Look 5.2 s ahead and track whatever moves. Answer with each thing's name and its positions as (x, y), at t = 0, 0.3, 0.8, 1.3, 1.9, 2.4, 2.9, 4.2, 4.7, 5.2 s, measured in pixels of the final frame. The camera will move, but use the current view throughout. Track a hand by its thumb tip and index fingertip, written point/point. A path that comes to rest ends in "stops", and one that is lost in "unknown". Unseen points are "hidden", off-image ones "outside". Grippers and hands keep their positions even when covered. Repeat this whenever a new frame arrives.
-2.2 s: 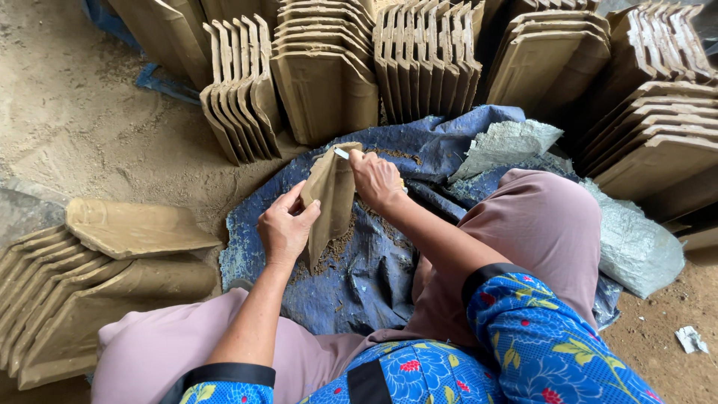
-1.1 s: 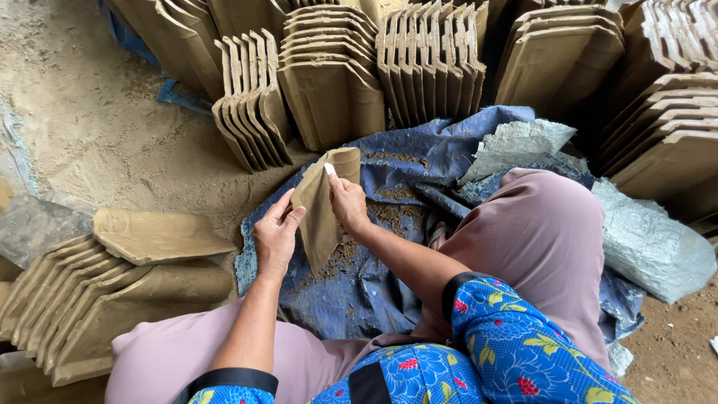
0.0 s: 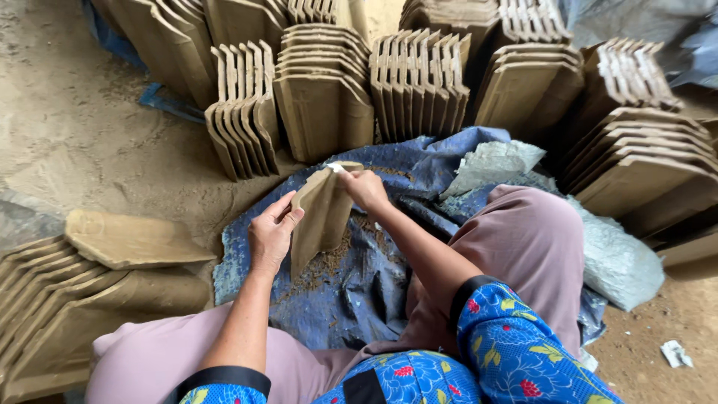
tan clay roof tile: (322, 217) (326, 216) (322, 208) (317, 222) (310, 235) (312, 235) (305, 234) (288, 232) (288, 229) (288, 222)
small trimming knife: (338, 169) (340, 174) (303, 210) (348, 197) (343, 209) (370, 214) (340, 206) (327, 209) (335, 218) (350, 206)
left hand: (301, 210)/(292, 192) (319, 211)/(307, 191) (306, 210)/(295, 192) (297, 221)/(295, 196) (329, 227)/(310, 222) (327, 231)/(308, 225) (320, 229)/(299, 225) (255, 232)/(268, 222) (228, 235)/(243, 223) (273, 236)/(240, 219)
right hand: (336, 174)/(342, 190) (341, 177)/(345, 195) (311, 214)/(322, 233) (353, 216)/(352, 207) (360, 228)/(357, 223) (371, 223)/(376, 230) (353, 219)/(350, 218) (329, 222)/(331, 227) (349, 229)/(345, 229) (348, 210)/(349, 218)

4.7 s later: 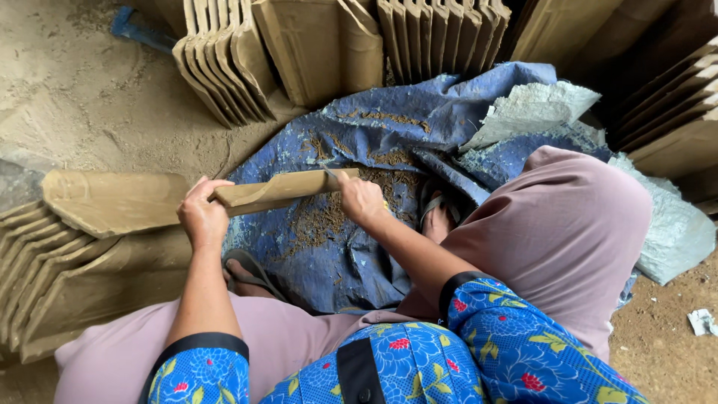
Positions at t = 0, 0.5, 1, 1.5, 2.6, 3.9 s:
tan clay roof tile: (280, 190) (277, 186) (283, 189) (286, 195) (331, 171) (302, 188)
small trimming knife: (332, 177) (351, 162) (254, 202) (371, 196) (280, 173) (323, 158)
left hand: (214, 198)/(228, 186) (260, 203)/(222, 183) (263, 206)/(231, 185) (281, 210)/(246, 182) (281, 215)/(289, 205) (253, 178)/(278, 194)
right hand: (348, 190)/(344, 190) (348, 167)/(351, 175) (259, 208)/(260, 218) (379, 202)/(384, 207) (305, 191)/(302, 187) (325, 162)/(319, 185)

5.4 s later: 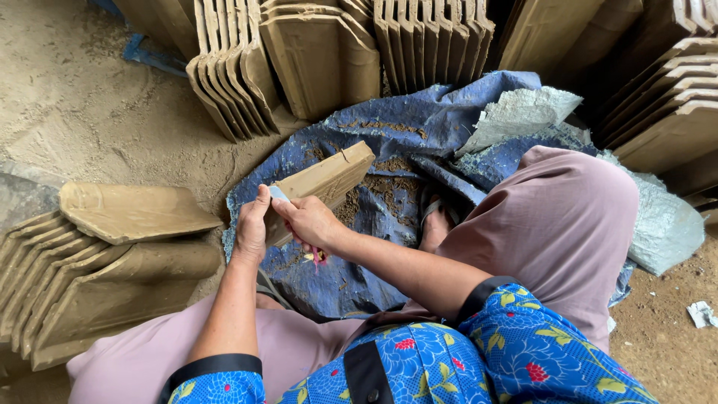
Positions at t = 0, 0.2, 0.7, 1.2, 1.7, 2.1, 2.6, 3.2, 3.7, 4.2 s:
tan clay roof tile: (317, 186) (332, 178) (300, 201) (293, 205) (282, 210) (275, 225) (271, 227) stops
small trimming knife: (279, 195) (275, 188) (371, 154) (358, 172) (352, 174) (343, 194) (341, 195) hidden hidden (314, 181)
left hand: (269, 182)/(287, 202) (265, 191)/(282, 203) (250, 199)/(247, 210) (236, 197)/(228, 208) (220, 199)/(207, 223) (214, 227)/(199, 246) (209, 239)/(202, 250) (210, 234)/(198, 250) (215, 238)/(202, 253) (222, 246)/(214, 251)
right hand: (276, 204)/(287, 229) (291, 194)/(296, 197) (373, 167)/(376, 170) (370, 184)/(368, 188) (347, 190)/(348, 194) (344, 205)/(343, 206) (352, 210)/(345, 205) (345, 213)/(347, 216) (343, 227)/(347, 229) (315, 197)/(315, 193)

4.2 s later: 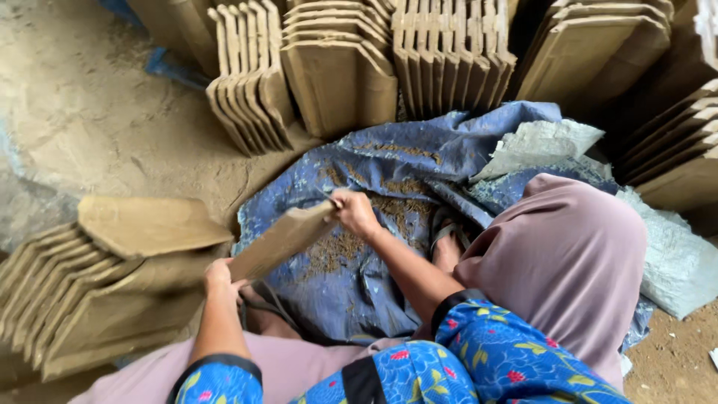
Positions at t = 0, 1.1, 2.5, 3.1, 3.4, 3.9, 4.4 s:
tan clay roof tile: (280, 240) (298, 202) (293, 206) (300, 198) (302, 191) (299, 189) (296, 187)
small trimming knife: (329, 198) (317, 154) (287, 198) (318, 145) (337, 125) (354, 147) (323, 172)
left hand: (233, 256)/(225, 260) (279, 216)/(272, 206) (284, 223)/(276, 208) (289, 215)/(281, 203) (289, 216)/(281, 203) (285, 215)/(277, 202) (281, 223)/(266, 212)
right hand: (328, 214)/(329, 210) (317, 156)/(323, 174) (295, 214)/(300, 212) (340, 160)/(336, 156) (353, 143)/(350, 142) (368, 146)/(370, 148) (315, 174)/(320, 168)

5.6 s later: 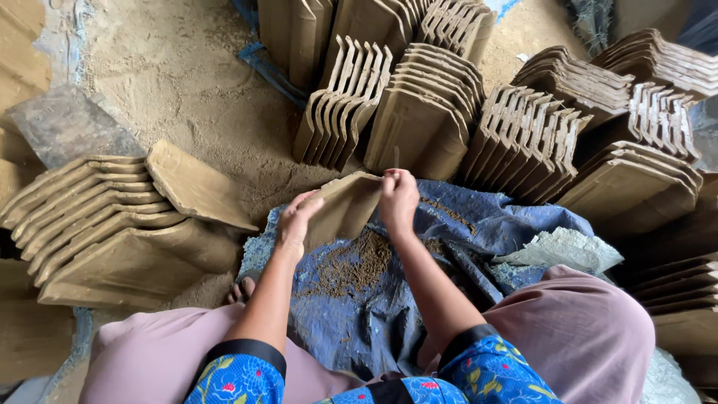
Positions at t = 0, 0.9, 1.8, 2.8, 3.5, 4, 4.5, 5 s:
tan clay roof tile: (342, 208) (362, 212) (195, 153) (209, 174) (208, 184) stops
small trimming knife: (396, 163) (393, 194) (242, 185) (219, 204) (346, 66) (292, 70) (300, 113) (383, 154)
tan clay roof tile: (314, 99) (314, 99) (314, 99) (314, 99) (333, 98) (303, 89) (278, 128) (356, 198)
left hand: (322, 200)/(315, 191) (341, 224)/(338, 215) (198, 160)/(184, 160) (165, 148)/(161, 153) (327, 92)/(330, 92) (294, 99)/(300, 101) (248, 101)/(254, 97) (339, 185)/(331, 173)
right hand: (390, 177)/(386, 175) (381, 211)/(378, 212) (237, 195)/(238, 186) (218, 213)/(216, 199) (345, 66)/(349, 63) (299, 77)/(306, 62) (306, 122)/(318, 127) (393, 162)/(403, 167)

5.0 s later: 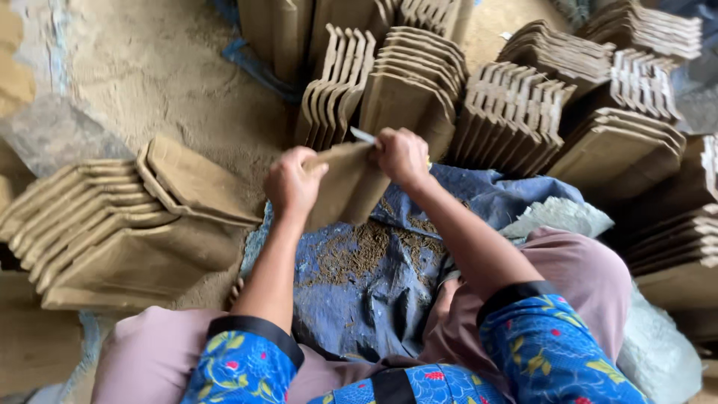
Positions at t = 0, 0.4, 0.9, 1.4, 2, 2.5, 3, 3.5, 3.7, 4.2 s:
small trimming knife: (365, 137) (360, 184) (392, 176) (403, 160) (423, 161) (379, 180) (372, 190) (360, 190) (356, 190) (351, 177)
tan clay roof tile: (342, 183) (369, 210) (402, 213) (401, 218) (396, 216) (387, 218) (390, 214) (393, 199) (393, 197) (388, 193)
left hand: (324, 169)/(315, 159) (350, 191)/(345, 176) (383, 200)/(378, 176) (387, 205)/(380, 181) (389, 203)/(377, 179) (372, 196)/(366, 177) (368, 196)/(367, 177) (356, 192)/(355, 174) (352, 191)/(350, 175) (349, 179)/(345, 167)
right hand: (374, 144)/(385, 149) (372, 204)/(374, 197) (407, 200)/(405, 195) (414, 180)/(414, 179) (420, 171)/(416, 182) (384, 184)/(390, 207) (376, 196)/(386, 218) (364, 196)/(373, 219) (360, 195)/(370, 219) (362, 196)/(364, 194)

